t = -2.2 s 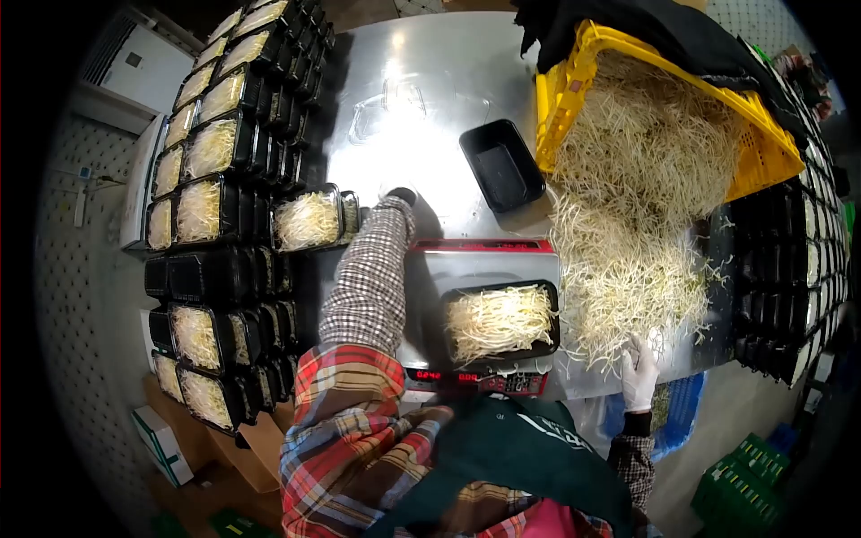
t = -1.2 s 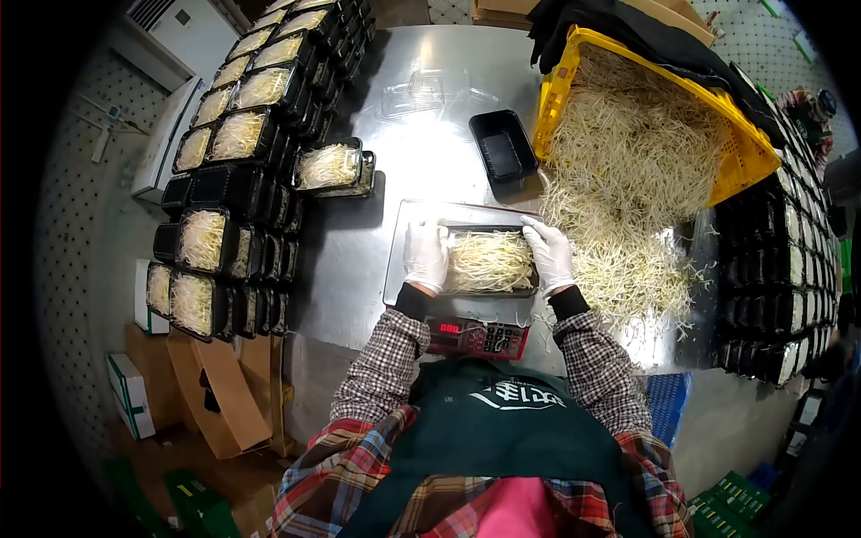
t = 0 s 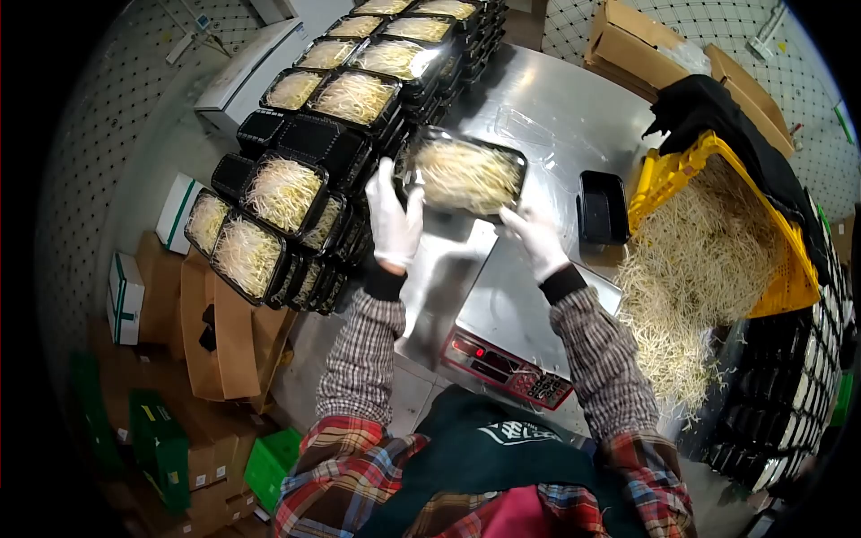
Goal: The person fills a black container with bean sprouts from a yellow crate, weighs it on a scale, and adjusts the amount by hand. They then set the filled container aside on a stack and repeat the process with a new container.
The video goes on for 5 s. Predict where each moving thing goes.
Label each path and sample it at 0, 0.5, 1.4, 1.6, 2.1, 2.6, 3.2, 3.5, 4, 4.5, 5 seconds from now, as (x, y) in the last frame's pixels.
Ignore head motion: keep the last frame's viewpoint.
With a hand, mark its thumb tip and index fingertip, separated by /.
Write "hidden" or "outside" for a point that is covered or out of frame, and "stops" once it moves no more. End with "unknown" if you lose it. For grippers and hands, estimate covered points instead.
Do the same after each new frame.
black plastic tray: (465, 174) (437, 152) stops
clear plastic lid: (465, 171) (438, 149) stops
black plastic tray: (603, 207) (603, 207) (603, 207) (603, 207) (603, 207) (603, 207) (603, 207) (603, 207) (603, 207) (603, 207) (584, 205)
bunch of bean sprouts: hidden hidden hidden hidden hidden hidden (683, 347) (688, 350) (647, 343) (657, 323) (691, 332)
left hand: (412, 191)/(387, 162) (442, 156)/(440, 128) (626, 366)/(661, 310) (626, 366)/(654, 334) (652, 300)/(669, 283) (648, 284)/(649, 275) (672, 343)/(677, 326) (654, 346)/(658, 339) (633, 363)/(624, 359) (647, 268)/(631, 268) (597, 171)/(594, 163)
right hand: (502, 212)/(505, 213) (461, 180)/(457, 173) (625, 391)/(660, 351) (626, 388)/(650, 343) (666, 320)/(682, 296) (670, 300)/(673, 269) (688, 361)/(699, 328) (716, 355)/(719, 350) (652, 368)/(662, 318) (665, 341)/(673, 309) (692, 351)/(688, 337)

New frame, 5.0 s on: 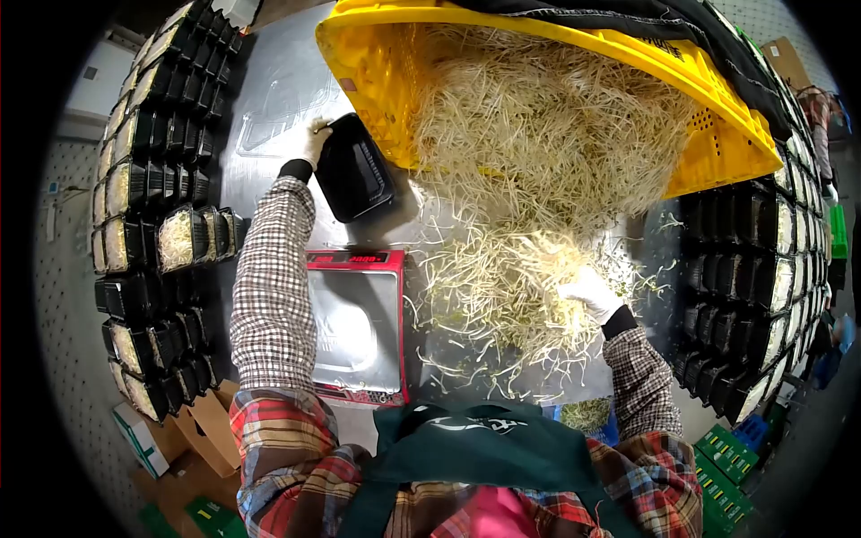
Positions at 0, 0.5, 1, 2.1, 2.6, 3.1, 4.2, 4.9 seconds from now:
black plastic tray: (351, 167) (387, 240) (356, 352) (351, 344) (345, 346) (331, 344) stops
bunch of bean sprouts: (554, 265) (593, 283) (351, 353) (363, 341) (357, 345) (341, 343) (331, 347) (331, 347)
left hand: (329, 129)/(326, 121) (314, 241)/(321, 191) (327, 389)/(307, 344) (354, 373)/(337, 342) (344, 371)/(323, 345) (321, 376)/(305, 344) (434, 162)/(421, 152) (450, 143)/(445, 132)
right hand: (560, 296)/(554, 272) (616, 340)/(579, 273) (354, 363)/(327, 342) (396, 356)/(387, 347) (357, 363)/(338, 337) (423, 307)/(421, 286) (470, 145)/(468, 99) (473, 137)/(460, 98)

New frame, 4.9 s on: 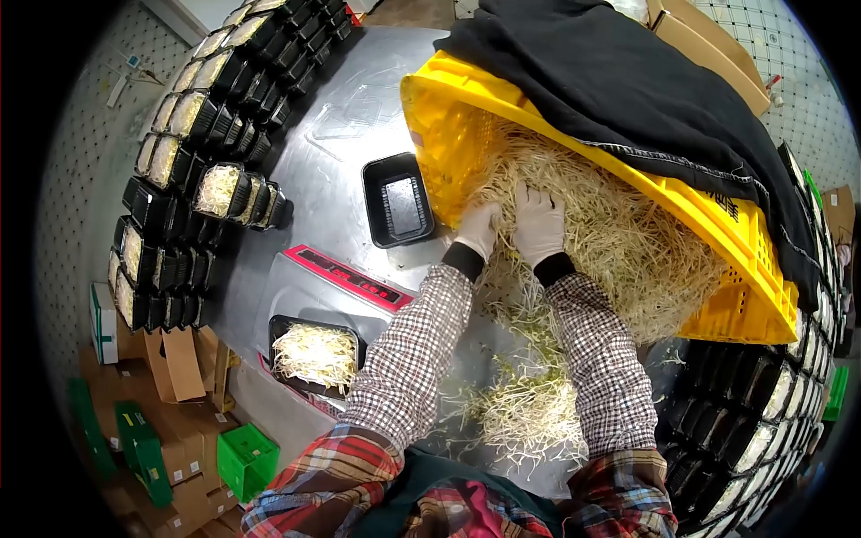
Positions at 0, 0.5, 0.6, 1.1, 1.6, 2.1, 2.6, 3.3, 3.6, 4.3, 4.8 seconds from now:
black plastic tray: (315, 355) (315, 355) (315, 355) (315, 355) (315, 355) (315, 355) (315, 355) (315, 355) (308, 357) (324, 349) (287, 373)
bunch of bean sprouts: (315, 355) (315, 355) (315, 355) (315, 355) (315, 355) (315, 355) (315, 355) (315, 355) (307, 357) (334, 351) (287, 374)
bunch of bean sprouts: (509, 208) (508, 228) (511, 245) (476, 350) (501, 368) (501, 354) (514, 359) (323, 384) (302, 358) (347, 351) (287, 374)
left hand: (497, 217)/(497, 204) (506, 240)/(501, 214) (506, 252)/(508, 229) (447, 357)/(457, 338) (468, 364)/(494, 337) (474, 357)/(493, 328) (478, 352)/(495, 325) (225, 402)/(210, 356) (308, 389)/(277, 332) (321, 358)/(311, 316) (258, 363)/(261, 308)
right hand: (519, 221)/(521, 180) (531, 249)/(522, 211) (534, 253)/(525, 216) (506, 387)/(504, 320) (498, 405)/(538, 355) (511, 361)/(554, 323) (540, 371)/(546, 344) (321, 399)/(304, 372) (306, 378)/(280, 345) (382, 364)/(383, 357) (357, 403)/(339, 379)

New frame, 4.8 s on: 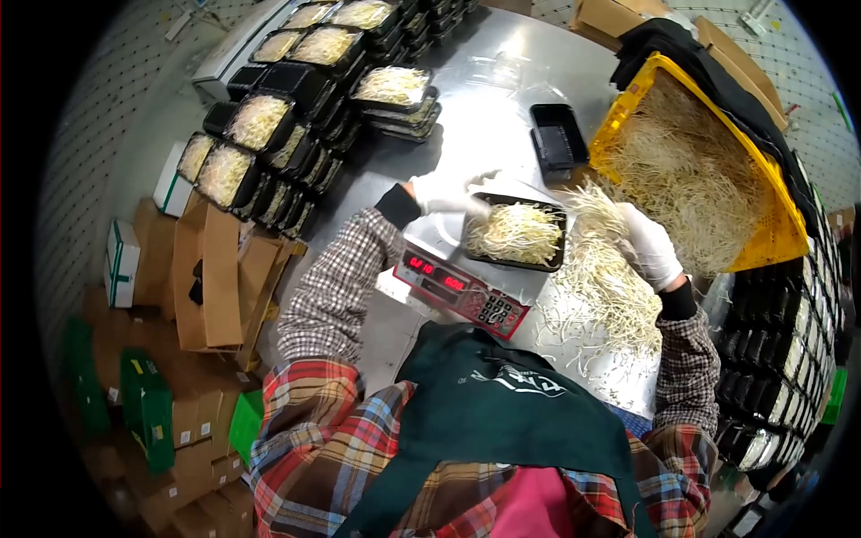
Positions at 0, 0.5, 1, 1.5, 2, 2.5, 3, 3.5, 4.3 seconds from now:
bunch of bean sprouts: (515, 233) (533, 232) (519, 233) (519, 233) (529, 236) (528, 231) (529, 227) (514, 228) (531, 235)
left hand: (486, 219)/(495, 169) (522, 253)/(524, 201) (493, 253)/(514, 198) (497, 205)/(491, 174) (523, 244)/(525, 202) (510, 242)/(520, 200) (519, 232)/(509, 186) (483, 206)/(484, 181) (527, 256)/(539, 201)
right hand: (615, 234)/(613, 208) (561, 227)/(553, 201) (649, 262)/(651, 256) (617, 220)/(610, 201) (547, 212)/(545, 205) (619, 192)/(622, 193) (547, 180)/(540, 153) (522, 248)/(534, 185) (584, 233)/(585, 233)

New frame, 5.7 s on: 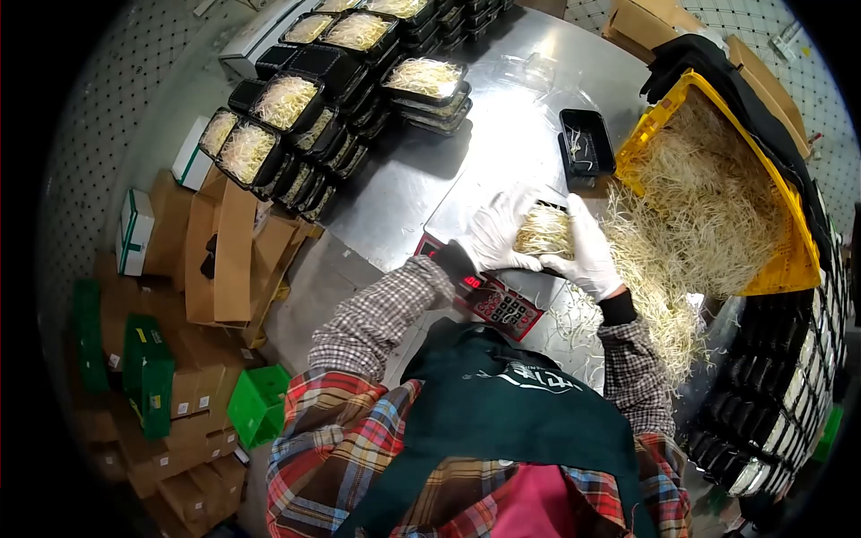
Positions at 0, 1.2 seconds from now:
left hand: (537, 261)/(533, 186) (544, 237)/(551, 205)
right hand: (545, 257)/(574, 195) (554, 225)/(559, 201)

